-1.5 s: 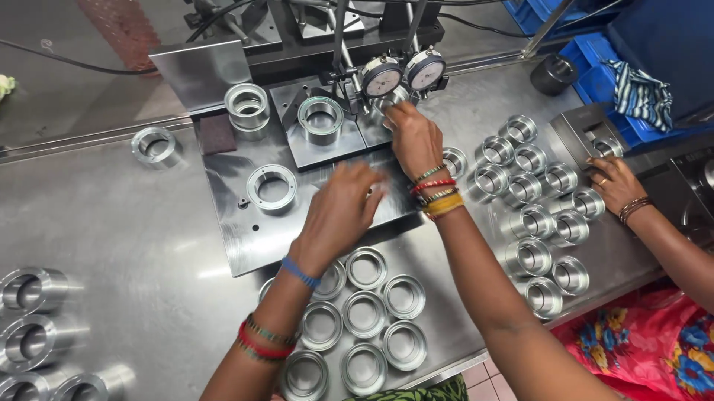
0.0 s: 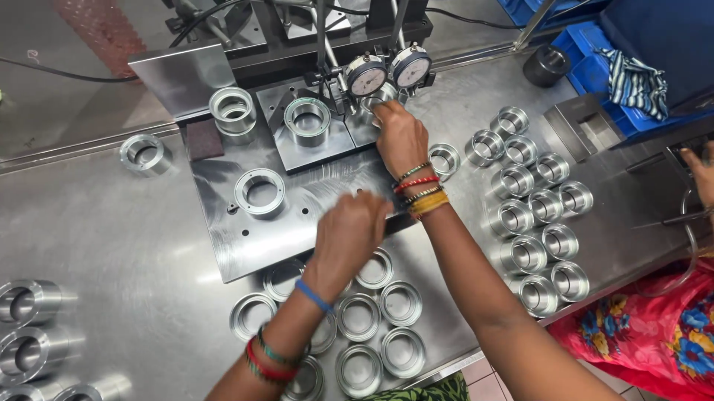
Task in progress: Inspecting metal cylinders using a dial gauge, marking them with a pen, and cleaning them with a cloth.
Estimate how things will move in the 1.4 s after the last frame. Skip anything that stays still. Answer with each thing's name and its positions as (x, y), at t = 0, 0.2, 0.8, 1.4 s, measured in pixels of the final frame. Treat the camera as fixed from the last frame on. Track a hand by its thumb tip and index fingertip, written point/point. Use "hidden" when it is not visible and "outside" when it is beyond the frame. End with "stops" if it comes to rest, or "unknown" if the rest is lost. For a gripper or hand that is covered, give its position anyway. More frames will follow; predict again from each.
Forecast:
machined steel cylinder: (379, 104) (374, 99) (429, 267) (382, 260)
machined steel cylinder: (442, 162) (442, 162) (459, 192) (362, 99)
left hand: (390, 210)/(377, 211) (377, 140)/(380, 105) (414, 289)/(417, 277) (405, 241)/(375, 242)
right hand: (385, 126)/(371, 112) (445, 132)/(436, 114) (456, 205)/(462, 196) (370, 118)/(358, 108)

